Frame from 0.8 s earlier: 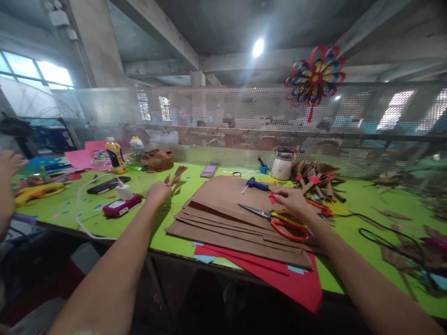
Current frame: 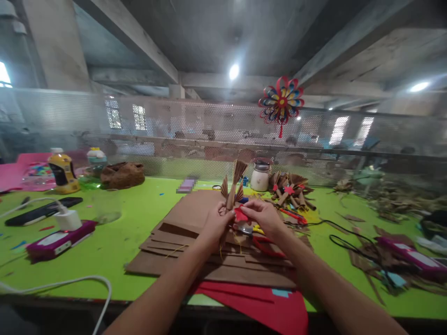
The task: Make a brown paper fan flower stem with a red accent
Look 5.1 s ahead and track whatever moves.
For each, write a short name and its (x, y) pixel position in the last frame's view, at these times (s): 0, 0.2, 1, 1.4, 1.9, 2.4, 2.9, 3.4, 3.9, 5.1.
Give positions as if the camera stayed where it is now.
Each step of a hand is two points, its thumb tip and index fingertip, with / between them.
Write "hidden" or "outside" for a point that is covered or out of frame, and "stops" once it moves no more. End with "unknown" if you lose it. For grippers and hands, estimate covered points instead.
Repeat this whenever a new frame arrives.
brown paper fan flower stem: (232, 194) (230, 194) (233, 198) (217, 197) (215, 190) (213, 185) (216, 188) (222, 188) stops
small red paper star: (240, 214) (237, 217) (236, 212) (219, 204) (218, 202) (220, 202) (219, 202) (224, 205) stops
blue hot glue gun: (244, 200) (244, 200) (244, 200) (244, 200) (244, 200) (227, 194) (242, 187) (237, 198) (237, 199) (241, 201)
left hand: (238, 211)/(233, 208) (238, 214)/(235, 209) (238, 211)/(241, 213) (222, 202)/(223, 205) (219, 200)/(218, 202) (219, 199)/(217, 200) (221, 200)/(219, 200) (226, 202)/(223, 202) stops
right hand: (242, 209)/(242, 212) (239, 211)/(239, 214) (239, 213)/(240, 207) (254, 198)/(254, 202) (237, 206)/(237, 202) (237, 198)/(239, 198) (262, 195)/(254, 197) (254, 209)/(251, 216) (252, 211)/(252, 218) (253, 212)/(255, 221)

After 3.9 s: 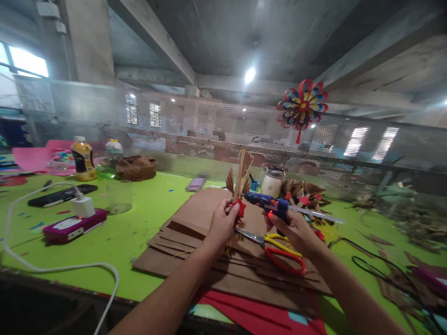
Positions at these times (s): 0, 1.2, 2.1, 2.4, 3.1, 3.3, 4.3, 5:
brown paper fan flower stem: (238, 189) (239, 191) (238, 191) (233, 194) (230, 189) (236, 189) (236, 191) (246, 196)
small red paper star: (239, 207) (239, 209) (238, 208) (235, 206) (233, 203) (238, 206) (248, 208) (249, 220)
blue hot glue gun: (269, 204) (270, 206) (268, 208) (272, 205) (261, 222) (259, 226) stops
left hand: (242, 204)/(237, 204) (242, 205)/(237, 206) (241, 206)/(237, 206) (237, 204)/(235, 206) (235, 201)/(233, 203) (241, 204)/(238, 204) (245, 207)/(240, 204) (255, 218)/(250, 210)
right hand: (271, 217)/(268, 225) (270, 219)/(271, 229) (269, 220)/(272, 230) (272, 217)/(273, 226) (268, 224)/(265, 215) (261, 210)/(257, 209) (251, 210)/(254, 216) (256, 219)/(252, 217)

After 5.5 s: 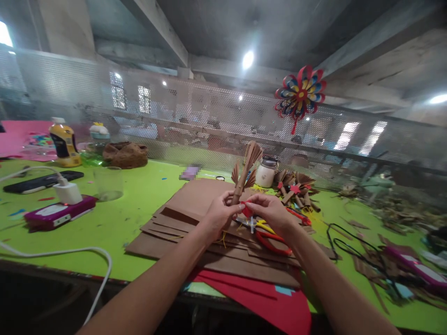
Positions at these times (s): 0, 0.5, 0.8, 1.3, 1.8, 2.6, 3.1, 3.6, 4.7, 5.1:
brown paper fan flower stem: (240, 183) (230, 180) (232, 181) (249, 181) (250, 183) (249, 185) stops
small red paper star: (247, 209) (242, 201) (246, 199) (250, 190) (248, 193) (245, 194) stops
left hand: (245, 207)/(241, 196) (243, 203)/(236, 193) (240, 201)/(236, 195) (242, 206)/(245, 206) (245, 207)/(247, 208) (246, 199)/(245, 209) (244, 199)/(242, 209) stops
right hand: (249, 206)/(247, 207) (245, 205)/(244, 206) (251, 201)/(249, 201) (255, 192)/(255, 191) (253, 193)/(256, 193) (248, 195)/(257, 195) (247, 195)/(254, 197) (249, 197)/(253, 198) (247, 201)/(244, 199) (248, 203)/(242, 199)

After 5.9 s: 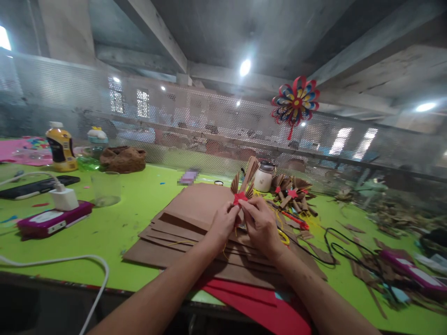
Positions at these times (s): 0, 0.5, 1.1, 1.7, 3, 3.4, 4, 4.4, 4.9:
small red paper star: (240, 199) (240, 199) (237, 196) (237, 197) (244, 200) (241, 197) (233, 193) (234, 192) (236, 189)
blue hot glue gun: (253, 214) (253, 214) (253, 214) (253, 214) (253, 214) (253, 214) (253, 214) (264, 206) (279, 194)
left hand: (241, 206)/(240, 214) (242, 205)/(240, 213) (239, 204)/(238, 209) (240, 203)/(241, 209) (245, 207)/(244, 214) (243, 204)/(243, 210) (241, 203)/(234, 204) (241, 207)/(237, 204) (242, 203)/(235, 198)
right hand: (247, 212)/(237, 201) (247, 213)/(238, 197) (254, 203)/(254, 203) (248, 203)/(250, 215) (245, 201)/(248, 217) (252, 198)/(252, 210) (265, 197)/(264, 204) unknown

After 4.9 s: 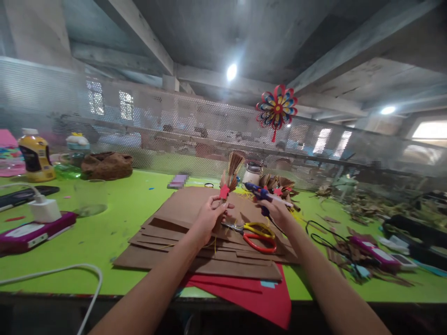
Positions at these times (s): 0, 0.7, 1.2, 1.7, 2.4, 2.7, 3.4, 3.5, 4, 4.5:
left hand: (230, 204)/(224, 200) (227, 203)/(228, 205) stops
right hand: (258, 201)/(254, 202) (265, 207)/(257, 210) (261, 208)/(255, 211) (259, 207)/(257, 214) stops

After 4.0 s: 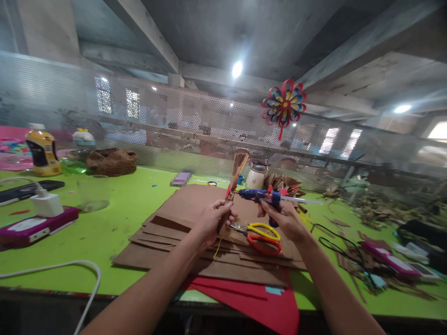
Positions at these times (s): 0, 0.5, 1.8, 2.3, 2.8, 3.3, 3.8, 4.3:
blue hot glue gun: (262, 196) (262, 196) (262, 197) (263, 199) (263, 201) (263, 204) (261, 205) (256, 208)
right hand: (264, 204)/(262, 214) (263, 205)/(262, 215) (264, 205)/(259, 214) (265, 208)/(261, 214) (262, 213)/(261, 212) (262, 215)/(261, 210) (261, 215)/(259, 210) (257, 221)/(251, 204)

